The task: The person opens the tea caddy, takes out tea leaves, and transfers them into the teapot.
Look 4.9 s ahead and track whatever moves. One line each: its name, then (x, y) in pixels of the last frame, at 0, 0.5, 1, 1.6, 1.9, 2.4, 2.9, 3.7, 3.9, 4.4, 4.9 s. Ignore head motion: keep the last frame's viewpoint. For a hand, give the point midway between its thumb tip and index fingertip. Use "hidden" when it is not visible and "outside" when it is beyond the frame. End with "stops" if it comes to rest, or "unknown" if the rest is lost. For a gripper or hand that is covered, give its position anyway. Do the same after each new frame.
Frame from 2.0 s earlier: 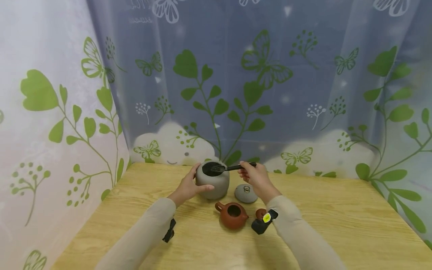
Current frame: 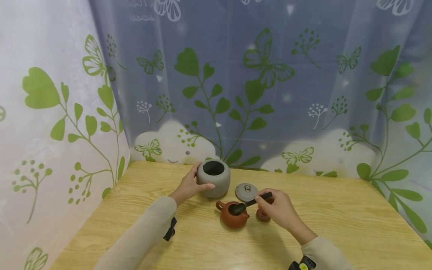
black tea scoop: (251, 202) (251, 202) (254, 197) (245, 183) (241, 174) (230, 166) (224, 166) (223, 167) (223, 166) (222, 168) (224, 170)
right hand: (253, 194) (252, 194) (255, 190) (248, 177) (243, 169) (233, 161) (224, 161) (219, 167) (218, 168) (220, 168) (224, 166)

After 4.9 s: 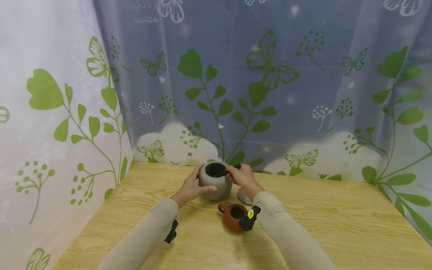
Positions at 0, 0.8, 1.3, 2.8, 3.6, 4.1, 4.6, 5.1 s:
black tea scoop: (226, 172) (229, 170) (231, 170) (258, 196) (258, 205) (252, 204) (251, 204) (261, 200)
right hand: (226, 168) (232, 165) (236, 164) (262, 189) (260, 197) (253, 195) (252, 196) (263, 193)

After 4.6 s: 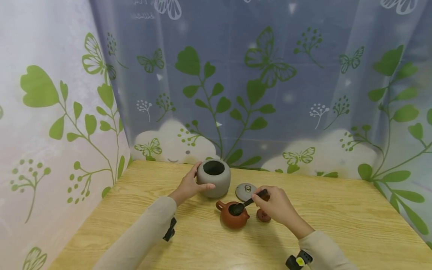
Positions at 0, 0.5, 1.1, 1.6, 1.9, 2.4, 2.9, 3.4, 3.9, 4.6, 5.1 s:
black tea scoop: (249, 202) (260, 198) (288, 200) (288, 206) (288, 207) (288, 207) (287, 208) (288, 208) (292, 210) stops
right hand: (250, 193) (261, 190) (286, 192) (287, 202) (287, 206) (287, 206) (287, 207) (286, 205) (277, 202) (260, 208) (260, 208)

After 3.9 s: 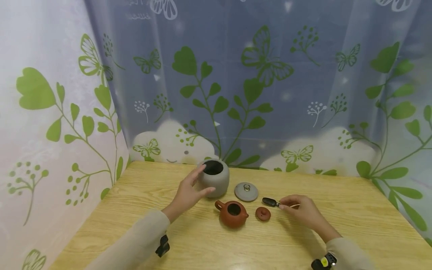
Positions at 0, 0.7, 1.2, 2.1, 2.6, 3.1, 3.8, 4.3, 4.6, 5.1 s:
small red clay teapot lid: (263, 214) (263, 214) (261, 213) (260, 209) (242, 204) (233, 208) stops
left hand: (210, 175) (223, 200) (223, 199) (222, 200) (222, 199) (222, 200) (222, 200) (219, 200) (209, 197) (198, 176)
right hand: (276, 200) (259, 207) (259, 207) (257, 202) (240, 198) (232, 201) (231, 203) (233, 198) (241, 187) (245, 179)

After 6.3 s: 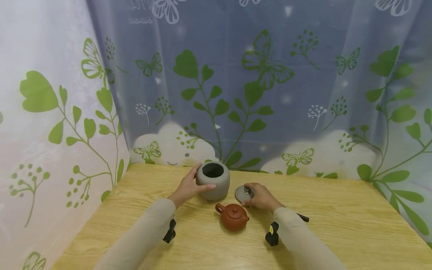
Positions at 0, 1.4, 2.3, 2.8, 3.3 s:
gray tea caddy lid with metal ring: (245, 194) (238, 175) (214, 168) (211, 170) (211, 171)
right hand: (242, 191) (235, 173) (213, 165) stops

